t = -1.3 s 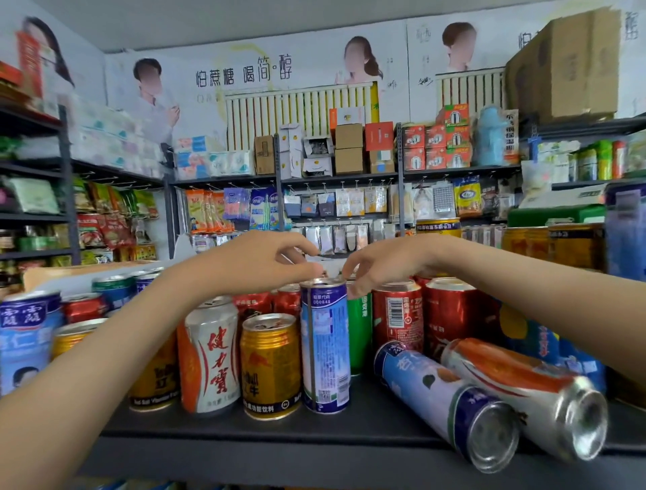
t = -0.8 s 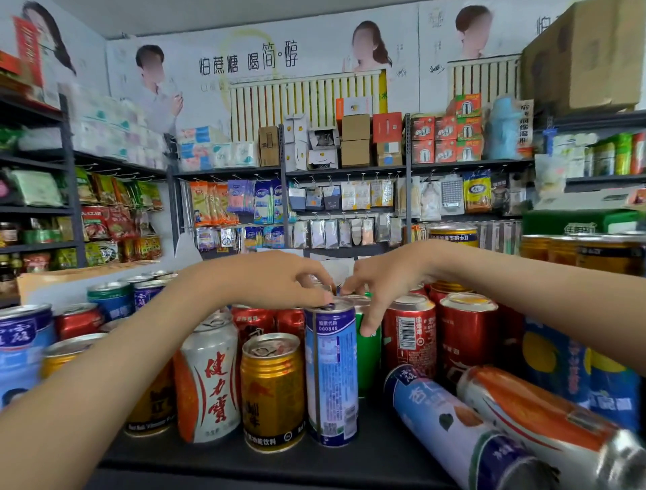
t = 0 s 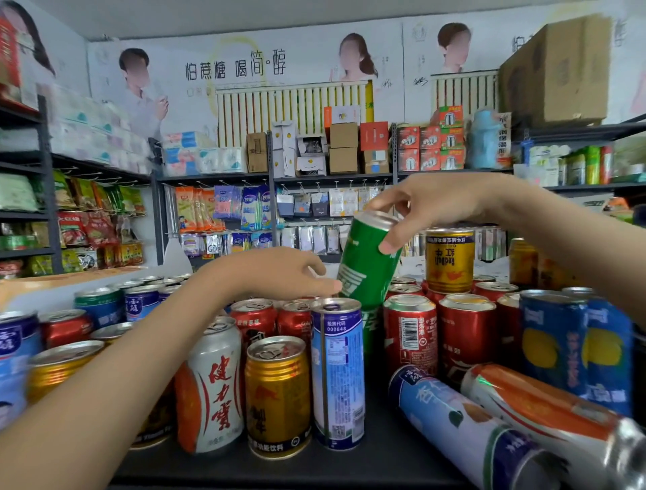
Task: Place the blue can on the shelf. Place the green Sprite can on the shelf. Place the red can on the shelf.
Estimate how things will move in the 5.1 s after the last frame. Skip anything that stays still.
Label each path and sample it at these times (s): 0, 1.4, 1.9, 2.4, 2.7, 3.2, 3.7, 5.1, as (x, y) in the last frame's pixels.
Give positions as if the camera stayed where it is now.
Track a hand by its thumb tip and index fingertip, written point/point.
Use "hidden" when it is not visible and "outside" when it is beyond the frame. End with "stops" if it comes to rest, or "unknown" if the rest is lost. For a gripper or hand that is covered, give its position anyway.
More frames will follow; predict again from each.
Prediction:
green Sprite can: (367, 261) (372, 245) (362, 283) (371, 344) (374, 356) (376, 365) stops
red soda can with barcode: (411, 335) (411, 335) (411, 335) (411, 335) (411, 335) (411, 335) (414, 335) (410, 242)
left hand: (346, 284)/(331, 276) (395, 229)/(355, 175) (363, 299)/(336, 234) (377, 310)/(358, 305) (373, 307)/(361, 321) (379, 303)/(371, 331) (382, 303)/(369, 302) (441, 230)/(398, 185)
right hand: (379, 254)/(363, 234) (352, 216)/(373, 215) (337, 244)/(358, 255) (349, 309)/(350, 305) (352, 319)/(356, 319) (378, 308)/(384, 275) (389, 321)/(388, 261) (394, 224)/(395, 197)

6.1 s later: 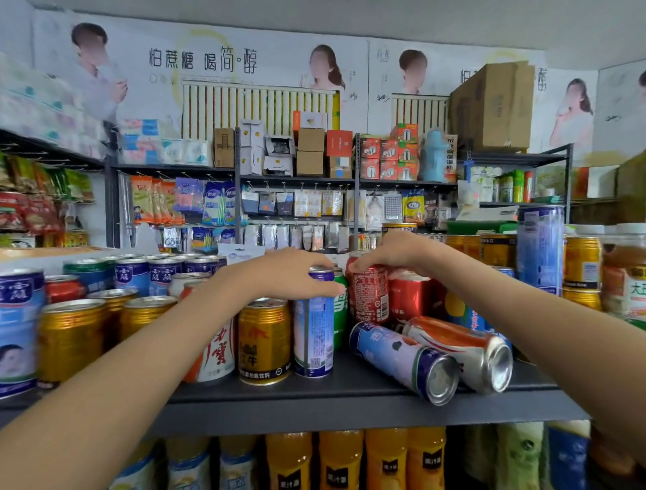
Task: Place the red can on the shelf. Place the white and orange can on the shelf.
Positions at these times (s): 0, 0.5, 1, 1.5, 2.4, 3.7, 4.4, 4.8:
blue and white almond drink can: (402, 361) (402, 361) (402, 361) (399, 365) (365, 318) (360, 326) stops
white and orange can: (457, 352) (457, 352) (457, 352) (459, 353) (441, 349) (412, 326) stops
golden Red Bull can: (399, 229) (399, 229) (399, 229) (399, 229) (399, 229) (399, 229) (402, 246) (400, 219)
left hand: (348, 286)/(339, 263) (348, 286)/(340, 264) (408, 292)/(385, 305) (426, 348)/(408, 357) (393, 329)/(351, 259) (431, 259)/(400, 242) (394, 257)/(378, 248) (395, 246)/(374, 217)
right hand: (350, 268)/(370, 269) (349, 287)/(369, 284) (412, 295)/(417, 292) (426, 338)/(438, 331) (426, 359)/(404, 287) (423, 236)/(419, 232) (389, 235)/(404, 233) (384, 211)/(404, 200)

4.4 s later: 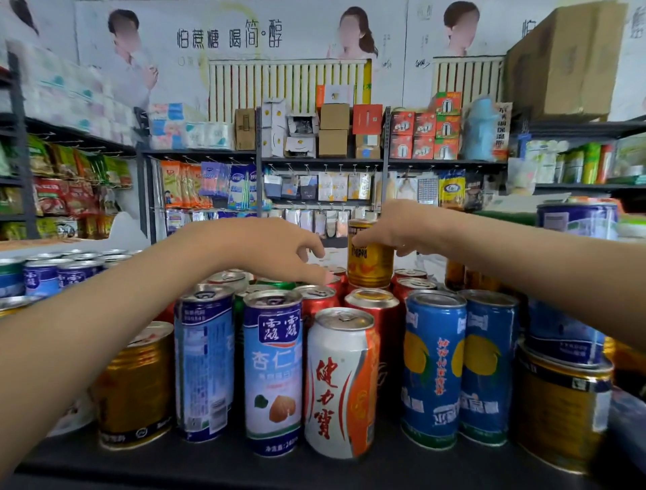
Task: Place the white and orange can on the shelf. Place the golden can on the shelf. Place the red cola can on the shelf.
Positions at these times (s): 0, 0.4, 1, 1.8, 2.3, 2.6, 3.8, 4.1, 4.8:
golden Red Bull can: (370, 254) (359, 218) (322, 204) (323, 248) (317, 248) (321, 251) stops
red cola can: (378, 318) (378, 318) (378, 318) (378, 318) (378, 324) (381, 324) (406, 152) (382, 124) (401, 182)
left hand: (338, 274)/(331, 256) (340, 258)/(328, 214) (321, 184)/(305, 169) (345, 234)/(333, 219) (336, 232)/(324, 226) (343, 235)/(328, 227) (373, 193)/(362, 166) (355, 105)/(345, 105) (429, 213)/(405, 132)
right hand: (351, 237)/(376, 234) (336, 206)/(370, 191) (350, 200)/(349, 214) (359, 296)/(365, 278) (358, 312)/(362, 288) (353, 317)/(358, 293) (433, 120)/(437, 122) (426, 123)/(410, 133) (371, 197)/(404, 153)

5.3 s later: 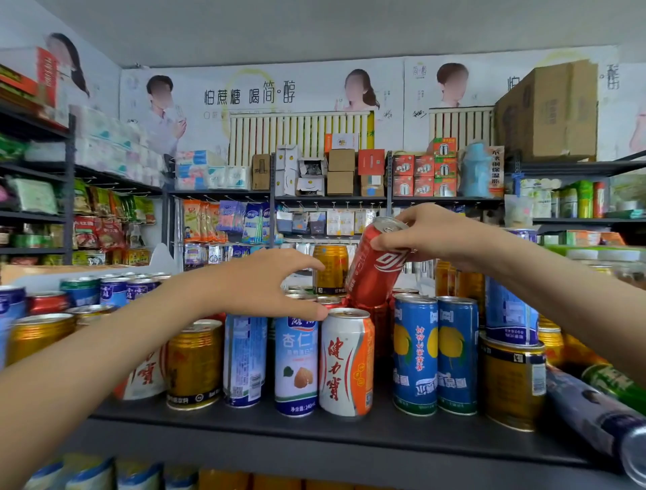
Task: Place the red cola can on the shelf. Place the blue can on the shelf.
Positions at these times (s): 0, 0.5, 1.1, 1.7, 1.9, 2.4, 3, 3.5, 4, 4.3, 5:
red cola can: (376, 263) (368, 298) (367, 320) (374, 332) (375, 337) (375, 337) (375, 337) (375, 337) hidden hidden hidden
blue mango drink can: (415, 355) (415, 355) (415, 355) (415, 355) (415, 355) (415, 354) (470, 259) (425, 286) (404, 352) (397, 358) (394, 358)
left hand: (331, 312)/(335, 265) (317, 333)/(327, 292) (309, 341)/(327, 289) (311, 347)/(316, 301) (309, 350)/(314, 303) (340, 358)/(340, 313) (416, 324)/(379, 264) (407, 257)/(405, 250) (432, 311)/(383, 314) (422, 314)/(405, 290) (415, 311)/(401, 291)
right hand: (367, 245)/(378, 241) (352, 274)/(369, 272) (354, 310)/(358, 304) (359, 317)/(362, 301) (364, 286)/(371, 286) (399, 336)/(393, 288) (477, 248)/(509, 209) (472, 319)/(454, 311) (491, 311)/(477, 295) (474, 315)/(460, 294) (449, 350)/(427, 298)

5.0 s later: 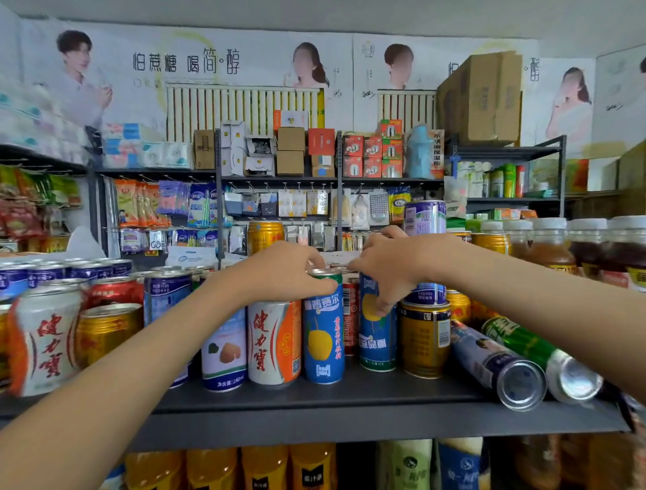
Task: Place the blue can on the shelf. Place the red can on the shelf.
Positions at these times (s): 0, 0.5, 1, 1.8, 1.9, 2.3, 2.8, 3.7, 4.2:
blue mango drink can: (378, 321) (376, 322) (421, 246) (386, 315) (387, 318) (375, 330) (373, 323) stops
red soda can: (350, 313) (350, 313) (350, 313) (350, 313) (350, 313) hidden hidden (351, 291) (354, 290)
left hand: (339, 281)/(330, 263) (338, 280)/(331, 262) (375, 301)/(369, 241) (414, 281)/(397, 240) (413, 284)/(394, 242) (373, 275)/(369, 238) (318, 259)/(324, 239) (332, 293)/(339, 267) (330, 298)/(335, 278)
right hand: (373, 316)/(357, 270) (380, 320)/(356, 274) (441, 266)/(429, 191) (376, 331)/(387, 285) (374, 330)/(385, 294) (362, 332)/(378, 312) (375, 252)/(380, 211) (345, 280)/(352, 268) (347, 285)/(353, 284)

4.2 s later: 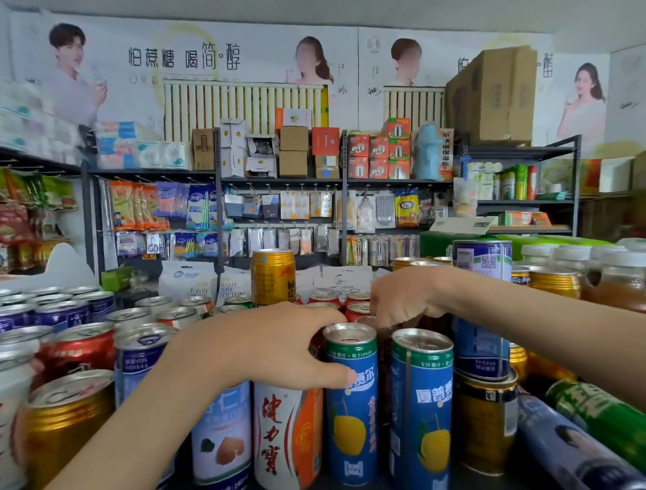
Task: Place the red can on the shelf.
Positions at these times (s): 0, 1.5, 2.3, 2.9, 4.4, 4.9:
red soda can: (382, 338) (364, 123) (413, 248) (383, 306) (360, 324) (371, 342)
left hand: (362, 374)/(364, 336) (430, 179)/(371, 60) (364, 299)/(354, 229) (344, 318)/(341, 325) (353, 324)/(354, 320) (352, 327)/(357, 328)
right hand: (374, 335)/(381, 333) (425, 97)/(407, 66) (395, 221)/(407, 182) (359, 271)/(386, 271) (375, 332)/(369, 318) unknown

